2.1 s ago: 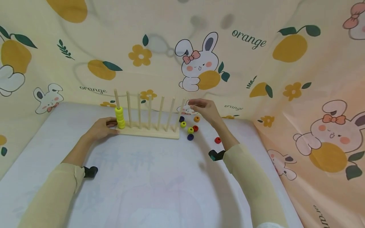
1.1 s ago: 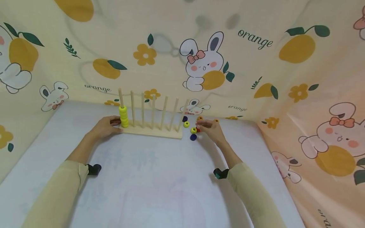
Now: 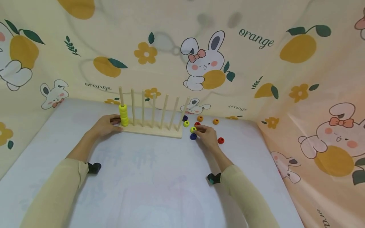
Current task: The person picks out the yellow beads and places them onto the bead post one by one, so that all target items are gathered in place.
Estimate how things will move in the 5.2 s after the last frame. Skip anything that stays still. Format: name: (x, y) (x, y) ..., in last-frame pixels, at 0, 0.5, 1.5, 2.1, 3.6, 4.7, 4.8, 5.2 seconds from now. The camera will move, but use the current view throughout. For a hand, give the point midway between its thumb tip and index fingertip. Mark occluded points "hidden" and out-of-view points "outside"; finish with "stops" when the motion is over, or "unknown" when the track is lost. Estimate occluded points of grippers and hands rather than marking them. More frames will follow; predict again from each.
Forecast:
yellow bead: (193, 129) (193, 129) (198, 113) (196, 102) (165, 78) (134, 76) (131, 77) (121, 80)
right hand: (198, 129) (197, 127) (200, 112) (199, 101) (166, 79) (137, 77) (135, 78) (126, 80)

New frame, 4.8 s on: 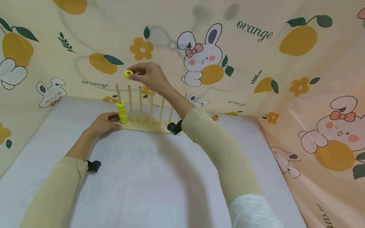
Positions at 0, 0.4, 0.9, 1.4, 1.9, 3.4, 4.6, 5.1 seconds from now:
yellow bead: (128, 74) (118, 77) (115, 81) (117, 87) (120, 100) stops
right hand: (131, 74) (122, 77) (119, 81) (120, 80) (139, 76) (192, 98) (189, 118) (187, 120)

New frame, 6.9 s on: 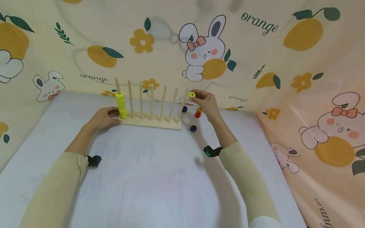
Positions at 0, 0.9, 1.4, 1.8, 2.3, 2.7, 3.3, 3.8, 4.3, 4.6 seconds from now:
yellow bead: (192, 95) (179, 76) (161, 72) (144, 70) (128, 73) (120, 72) (115, 76) (119, 91) stops
right hand: (194, 95) (181, 76) (163, 72) (147, 71) (131, 74) (123, 73) (119, 77) (120, 76) (133, 72) (153, 72)

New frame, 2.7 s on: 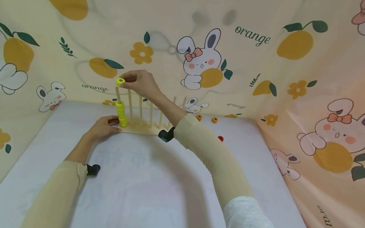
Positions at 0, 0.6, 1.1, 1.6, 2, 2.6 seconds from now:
yellow bead: (120, 82) (116, 85) (119, 100) stops
left hand: (124, 124) (125, 124) (125, 124) (124, 124) (121, 122) (116, 123)
right hand: (124, 82) (120, 86) (121, 85) (133, 81) (152, 82) (176, 88)

